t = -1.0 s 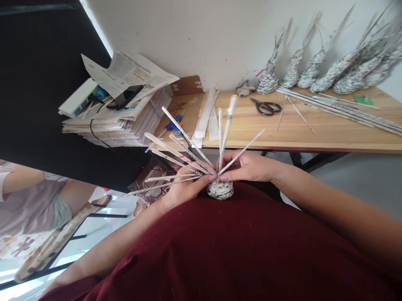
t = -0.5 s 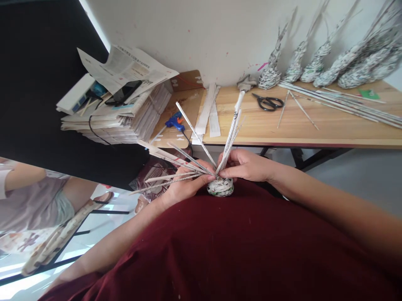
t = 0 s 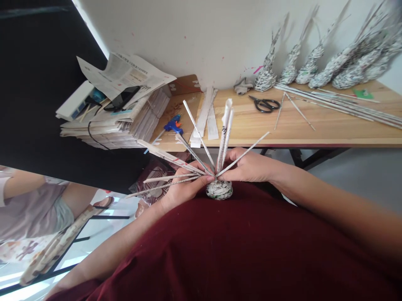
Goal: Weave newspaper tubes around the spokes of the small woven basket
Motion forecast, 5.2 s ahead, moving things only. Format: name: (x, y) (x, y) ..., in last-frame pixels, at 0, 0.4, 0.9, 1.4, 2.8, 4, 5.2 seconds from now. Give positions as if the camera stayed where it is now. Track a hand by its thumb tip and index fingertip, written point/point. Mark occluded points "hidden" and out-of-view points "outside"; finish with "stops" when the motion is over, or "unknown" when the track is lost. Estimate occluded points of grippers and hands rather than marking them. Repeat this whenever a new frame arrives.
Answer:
left hand: (216, 177)/(211, 177) (215, 175)/(209, 174) (215, 177)/(210, 175) (216, 176)/(212, 173) (214, 177)/(213, 177) (207, 179)/(209, 177) (212, 184)/(216, 174)
right hand: (221, 181)/(218, 177) (215, 168)/(219, 169) (218, 176)/(222, 174) (215, 174)/(221, 170) (220, 177)/(222, 175) (219, 186)/(221, 182) (218, 180)/(218, 183)

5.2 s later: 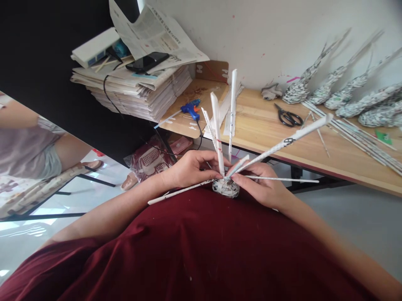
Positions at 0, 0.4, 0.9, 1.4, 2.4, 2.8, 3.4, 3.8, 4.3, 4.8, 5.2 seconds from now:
small woven newspaper basket with spokes: (226, 186) (226, 185) (226, 185) (225, 184) (227, 185) (227, 187) (228, 185) (227, 185) (226, 174) (228, 182) (228, 183)
left hand: (223, 178)/(229, 170) (218, 175)/(220, 172) (218, 175)/(210, 174) (225, 171)/(219, 172) (224, 172)/(222, 174) (225, 181)/(225, 176) (231, 175)/(225, 175) (231, 179)/(228, 172) (224, 165)/(220, 163) (225, 174)/(220, 171) (223, 175)/(218, 172)
right hand: (232, 176)/(229, 179) (231, 178)/(229, 180) (232, 177)/(230, 177) (232, 177)/(228, 177) (233, 179)/(228, 179) (233, 181)/(230, 180) (234, 179)/(230, 179) (233, 177)/(231, 177) (239, 172)/(236, 166) (232, 170)/(227, 169) (230, 172)/(234, 172)

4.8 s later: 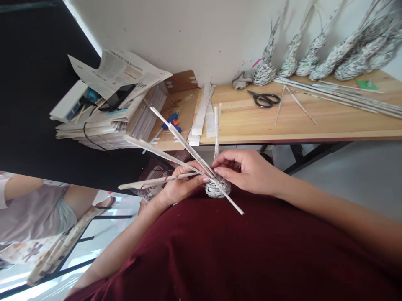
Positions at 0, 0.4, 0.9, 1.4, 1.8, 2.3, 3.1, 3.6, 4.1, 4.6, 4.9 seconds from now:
left hand: (212, 178)/(207, 176) (210, 180)/(206, 177) (211, 183)/(206, 181) (211, 182)/(207, 179) (215, 181)/(209, 177) (216, 181)/(212, 177) (217, 181)/(212, 178) (219, 184)/(213, 178) (217, 189)/(210, 175) (215, 186)/(210, 173) (215, 186)/(210, 174)
right hand: (217, 172)/(213, 173) (217, 174)/(221, 173) (220, 173)/(224, 172) (219, 173)/(222, 171) (217, 174)/(224, 172) (221, 178)/(221, 178) (218, 182)/(221, 181) (220, 185)/(221, 179) (218, 183)/(223, 179) (217, 184)/(223, 179) (218, 188)/(224, 180)

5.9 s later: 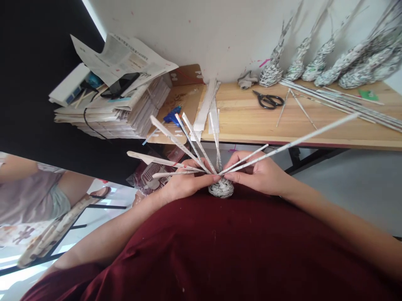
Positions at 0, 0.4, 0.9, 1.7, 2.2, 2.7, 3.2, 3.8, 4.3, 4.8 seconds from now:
small woven newspaper basket with spokes: (221, 186) (220, 184) (221, 184) (220, 186) (220, 185) (222, 184) (223, 186) (223, 185) (220, 177) (220, 184)
left hand: (222, 176)/(217, 176) (222, 175)/(213, 174) (222, 176)/(215, 174) (217, 181)/(217, 177) (220, 174)/(209, 149) (219, 169)/(198, 171) (221, 182)/(217, 174) (226, 179)/(217, 174) (224, 177)/(219, 170) (220, 183)/(212, 179)
right hand: (224, 178)/(226, 175) (229, 173)/(219, 167) (225, 173)/(227, 172) (225, 177)/(222, 166) (225, 179)/(223, 171) (226, 177)/(224, 171) (226, 178)/(225, 173) (228, 179)/(228, 173) (229, 175)/(224, 170) (232, 180)/(227, 182)

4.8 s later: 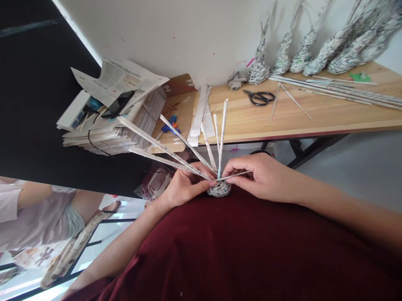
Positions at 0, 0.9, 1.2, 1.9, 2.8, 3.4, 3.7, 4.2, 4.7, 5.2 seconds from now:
left hand: (218, 185)/(210, 182) (223, 184)/(213, 176) (222, 181)/(214, 178) (221, 182)/(216, 178) (221, 181)/(217, 177) (209, 174)/(212, 170) (208, 172)/(212, 158) (212, 180)/(218, 170) (216, 185)/(218, 178) (219, 188)/(219, 181)
right hand: (229, 181)/(225, 183) (230, 175)/(223, 182) (227, 171)/(223, 169) (222, 175)/(225, 173) (229, 173)/(221, 172) (223, 177)/(222, 179) (223, 177)/(222, 180) (224, 178)/(224, 181) (227, 176)/(224, 182) (231, 172)/(225, 180)

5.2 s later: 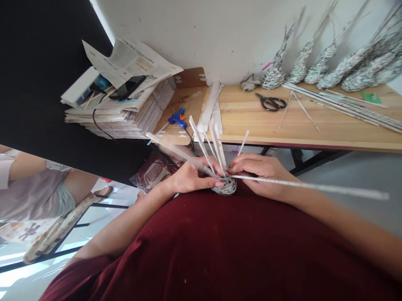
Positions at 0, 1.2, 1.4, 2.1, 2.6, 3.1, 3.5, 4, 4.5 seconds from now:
left hand: (224, 185)/(225, 178) (224, 179)/(223, 176) (225, 177)/(224, 174) (226, 178)/(224, 173) (223, 177)/(223, 173) (221, 180)/(225, 167) (220, 179)/(221, 173) (219, 178)/(218, 177) (209, 169)/(206, 171)
right hand: (238, 172)/(231, 178) (233, 176)/(229, 179) (230, 174)/(228, 174) (230, 175)/(227, 177) (231, 172)/(227, 176) (228, 175)/(228, 177) stops

